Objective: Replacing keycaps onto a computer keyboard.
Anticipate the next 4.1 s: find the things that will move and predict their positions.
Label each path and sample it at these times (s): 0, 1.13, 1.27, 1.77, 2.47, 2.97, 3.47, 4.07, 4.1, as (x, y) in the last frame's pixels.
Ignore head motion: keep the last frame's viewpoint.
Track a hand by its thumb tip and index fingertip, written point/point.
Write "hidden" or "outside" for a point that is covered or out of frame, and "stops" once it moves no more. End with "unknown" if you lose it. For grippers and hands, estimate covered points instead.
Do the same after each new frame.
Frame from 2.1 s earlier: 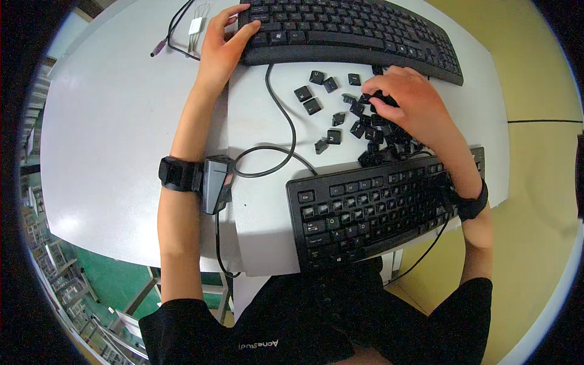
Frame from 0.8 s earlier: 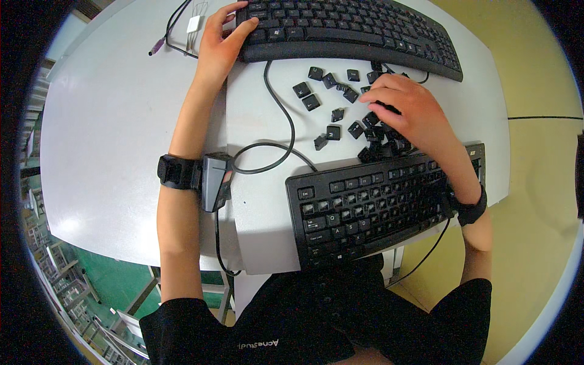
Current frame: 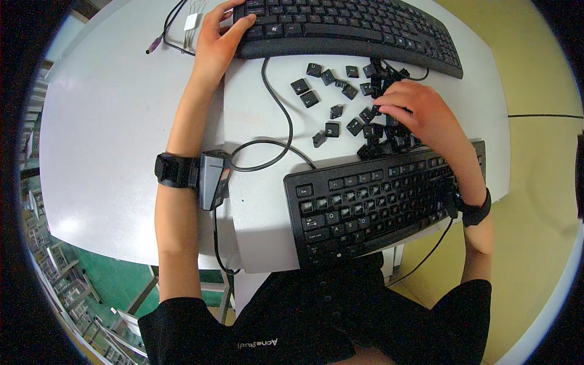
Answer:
right hand: (385, 113)/(383, 103) (389, 120)/(386, 112) (385, 137)/(381, 128) (381, 143)/(374, 135) (381, 135)/(373, 124) (387, 132)/(380, 123) (389, 122)/(385, 110) (387, 150)/(379, 145) (386, 151)/(378, 146)

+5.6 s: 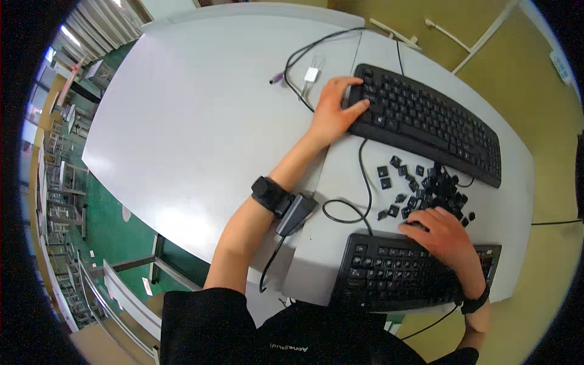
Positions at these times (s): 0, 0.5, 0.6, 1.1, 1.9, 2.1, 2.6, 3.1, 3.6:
right hand: (419, 235)/(409, 227) (420, 234)/(413, 226) (417, 234)/(412, 226) (444, 189)/(440, 184) (426, 180)/(429, 177) (438, 194)/(442, 187) (431, 202)/(430, 192) (430, 207)/(429, 194) (431, 202)/(430, 194)

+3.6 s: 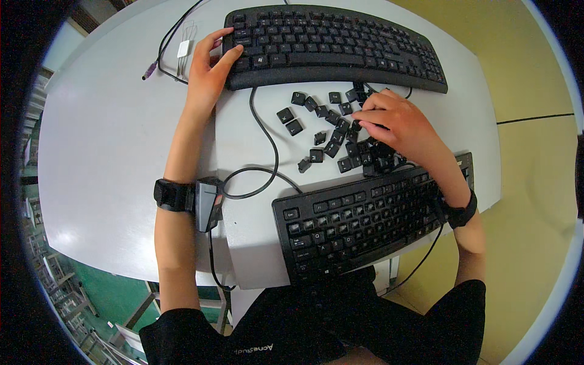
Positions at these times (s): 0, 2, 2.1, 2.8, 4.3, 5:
right hand: (366, 130)/(362, 121) (378, 115)/(375, 104) (378, 115)/(376, 105) (369, 106)/(366, 94) (373, 97)/(369, 91) (376, 118)/(378, 106)

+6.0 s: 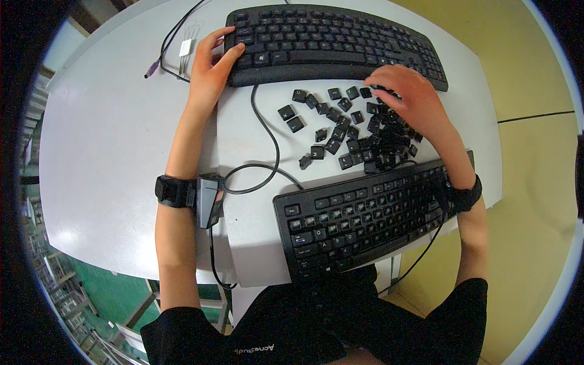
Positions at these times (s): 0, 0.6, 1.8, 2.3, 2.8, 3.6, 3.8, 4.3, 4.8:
black keycap: hidden hidden hidden hidden hidden (369, 105) (344, 174) (324, 219) (324, 217)
right hand: (375, 95)/(373, 86) (370, 102)/(367, 88) (397, 98)/(397, 90) (404, 81)/(404, 75) (389, 97)/(390, 86) (371, 113)/(370, 103) (353, 178)/(352, 166) (333, 224)/(338, 214) (336, 216)/(339, 208)

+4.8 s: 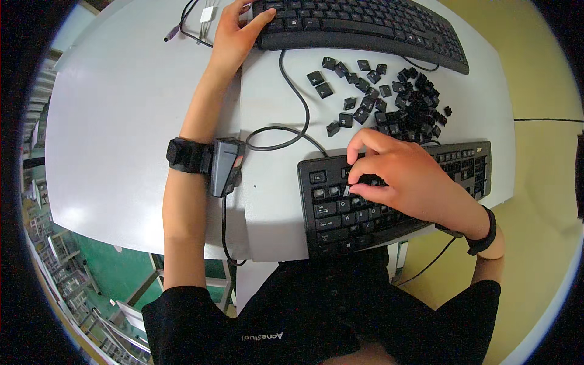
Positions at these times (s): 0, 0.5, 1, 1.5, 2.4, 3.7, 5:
right hand: (360, 190)/(364, 182) (360, 191)/(364, 184) (364, 198)/(372, 189) (363, 188)/(367, 185) (355, 186)/(364, 183) (359, 200)/(361, 200) (341, 182)/(329, 163)

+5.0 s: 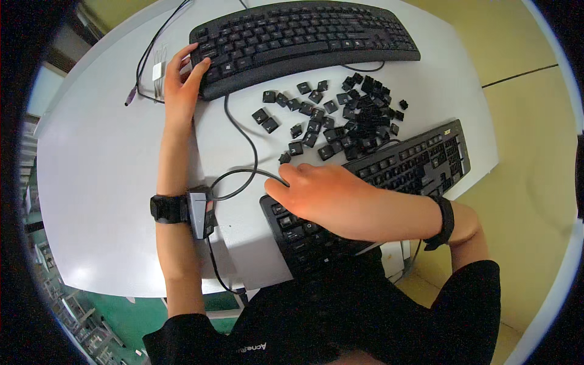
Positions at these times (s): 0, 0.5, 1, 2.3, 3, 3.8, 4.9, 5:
black keycap: (403, 104) (403, 104) (403, 104) (402, 104) (399, 118) (404, 117) stops
right hand: (306, 203)/(289, 189) (388, 88)/(389, 81) (386, 95)/(386, 87) (398, 110)/(402, 102) (397, 127)/(399, 112) (403, 104)/(407, 98) (398, 100)/(399, 93) (394, 104)/(395, 95)

